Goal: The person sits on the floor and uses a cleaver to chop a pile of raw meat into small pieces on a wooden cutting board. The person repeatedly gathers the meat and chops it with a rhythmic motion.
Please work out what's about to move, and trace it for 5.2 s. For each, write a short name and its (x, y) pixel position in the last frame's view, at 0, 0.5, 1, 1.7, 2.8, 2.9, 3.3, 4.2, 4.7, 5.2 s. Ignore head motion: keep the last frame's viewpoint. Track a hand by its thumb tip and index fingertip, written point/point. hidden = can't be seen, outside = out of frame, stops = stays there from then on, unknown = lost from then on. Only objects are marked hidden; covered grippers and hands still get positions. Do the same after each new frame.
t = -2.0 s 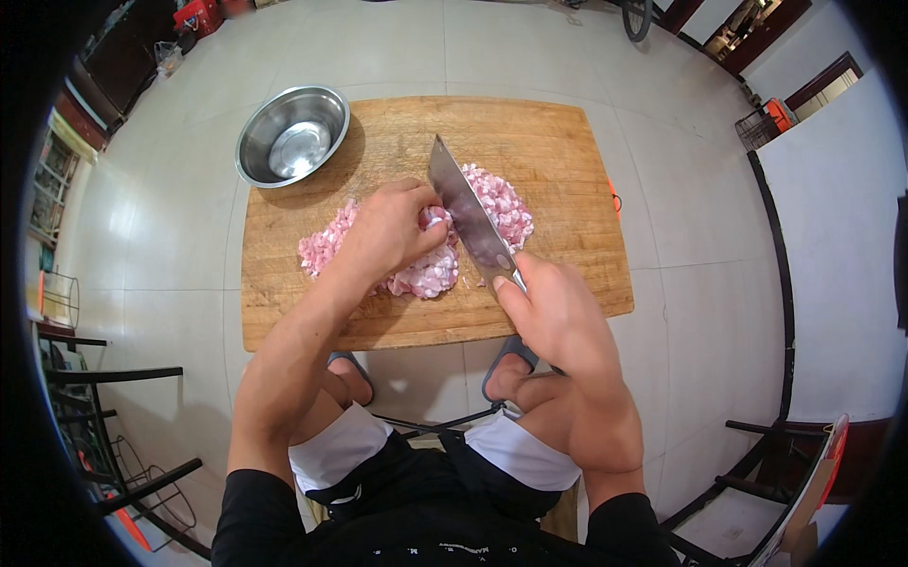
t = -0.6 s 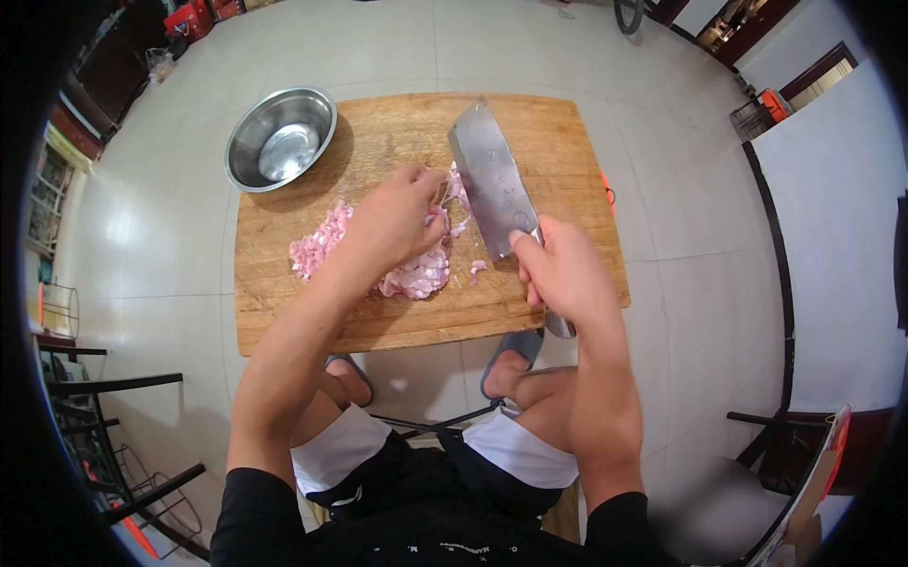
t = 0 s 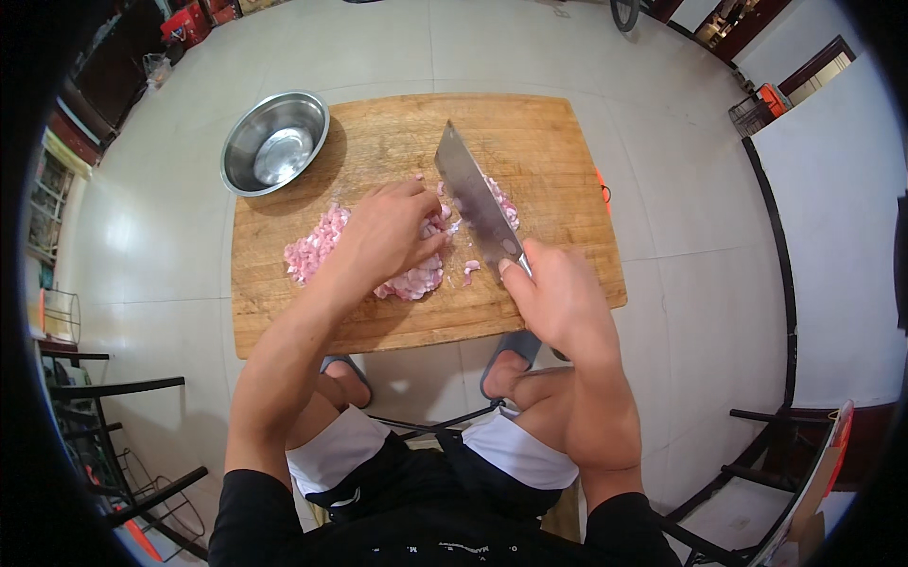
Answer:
steel cleaver: (478, 198) (467, 219) (447, 170) (465, 213) (489, 165) (479, 180) (461, 214) (458, 209) (476, 166) (478, 198)
left hand: (435, 230)/(430, 214) (438, 226)/(435, 218) (439, 235)/(439, 227) (439, 234)/(435, 226) (434, 240)/(435, 228) (432, 238)/(433, 227) (439, 260)/(443, 245) (447, 255)/(446, 259) (450, 256)/(452, 251) (437, 221)/(447, 200)
right hand: (507, 261)/(526, 274) (500, 288)/(517, 294) (472, 222)/(486, 235) (496, 276)/(515, 283) (511, 219)/(520, 242) (507, 239)/(521, 254) (499, 274)/(517, 278) (487, 273)/(503, 281) (496, 212)/(502, 230) (508, 258)/(519, 268)

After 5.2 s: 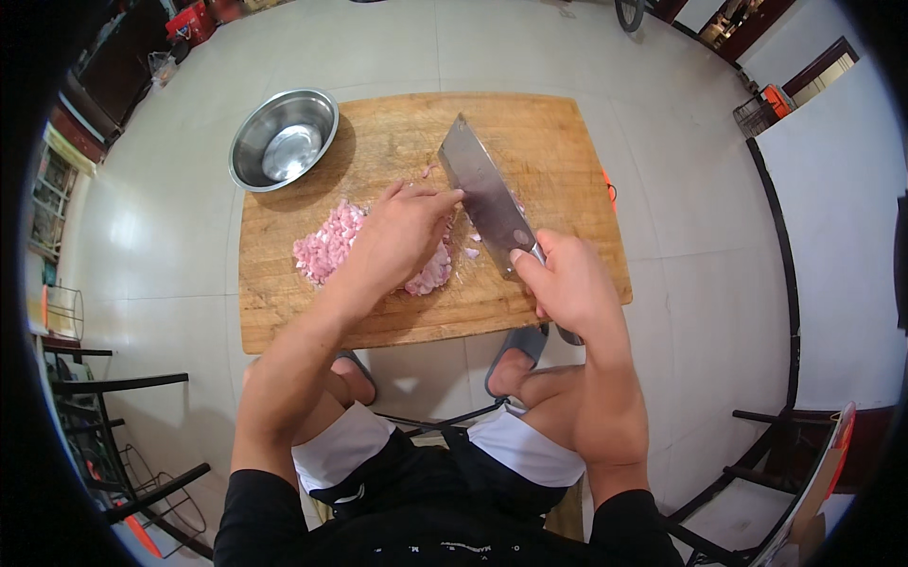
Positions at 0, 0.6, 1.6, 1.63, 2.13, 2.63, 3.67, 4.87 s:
steel cleaver: (487, 196) (484, 208) (478, 235) (479, 235) (505, 215) (499, 200) (489, 208) (480, 239)
pile of raw meat pieces: (414, 248) (415, 241) (380, 226) stops
left hand: (445, 219)/(456, 198) (441, 271)/(450, 230) (413, 225)/(397, 210) (413, 225)/(396, 209) (433, 275)/(431, 265) (444, 217)/(438, 202) (438, 240)/(443, 222) (445, 240)/(445, 232)
right hand: (516, 255)/(526, 265) (513, 255)/(512, 265) (522, 283)/(533, 299) (521, 285)/(532, 300) (537, 266)/(546, 283) (529, 255)/(539, 273) (521, 265)/(542, 280) (514, 297)/(532, 313)

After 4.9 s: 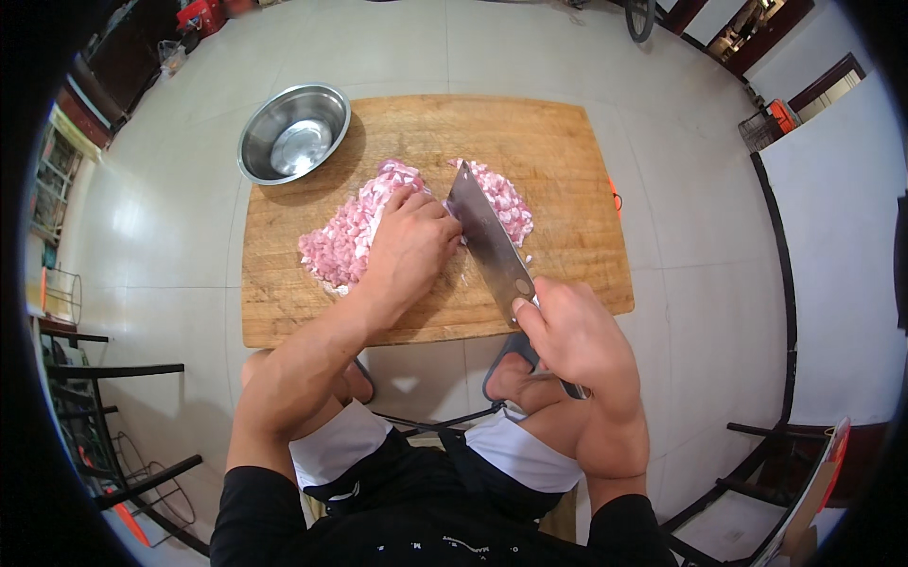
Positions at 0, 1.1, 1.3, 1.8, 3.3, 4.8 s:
steel cleaver: (490, 242) (486, 232) (488, 229) (490, 224) (487, 211) (493, 212)
left hand: (453, 242)/(453, 233) (447, 222)/(444, 200) (444, 217)/(437, 181) (449, 220)/(445, 209) (453, 238)/(451, 233) (451, 246)/(452, 241)
right hand: (520, 301)/(537, 318) (515, 287)/(533, 305) (520, 282)/(536, 300) (521, 286)/(533, 301) (511, 261)/(524, 276) (519, 267)/(535, 283)

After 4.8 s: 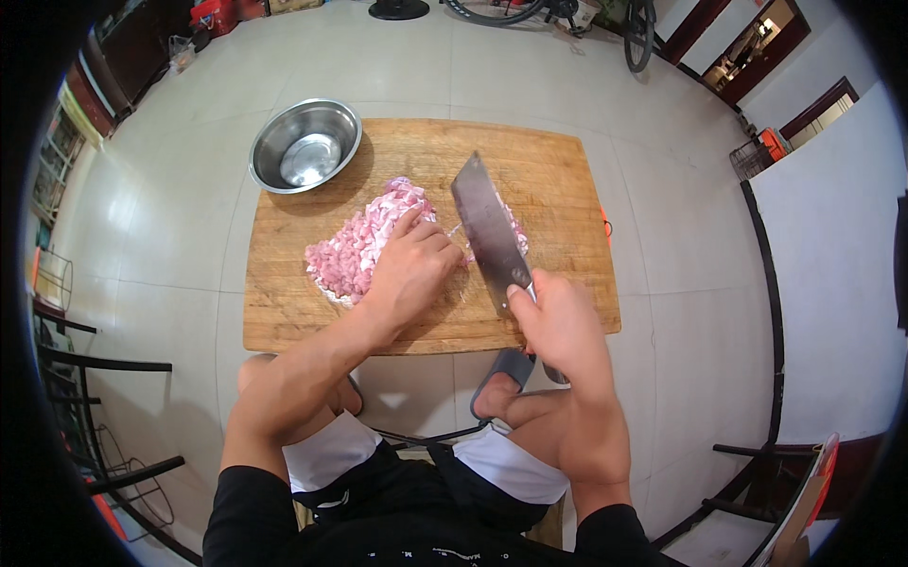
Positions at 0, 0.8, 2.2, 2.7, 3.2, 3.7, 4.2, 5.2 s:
steel cleaver: (491, 234) (469, 215) (498, 237) (503, 235) (494, 250) (467, 207) (500, 209) (466, 217)
left hand: (449, 264)/(450, 260) (451, 273)/(452, 270) (439, 234)/(451, 216) (449, 261)/(466, 233) (458, 250)/(460, 246) (459, 266)/(456, 266) stops
right hand: (514, 286)/(528, 302) (487, 267)/(497, 283) (521, 285)/(523, 302) (526, 294)/(542, 309) (522, 305)/(538, 316) (490, 263)/(504, 273) (518, 261)/(524, 276) (491, 275)/(508, 284)

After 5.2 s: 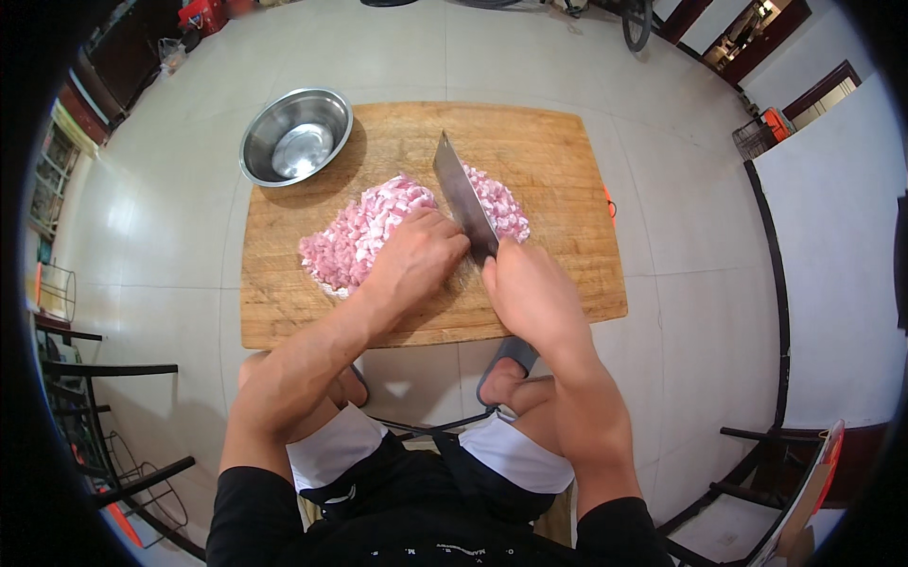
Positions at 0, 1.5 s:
steel cleaver: (464, 201) (491, 231)
right hand: (492, 261)/(510, 270) (519, 293)/(535, 305)

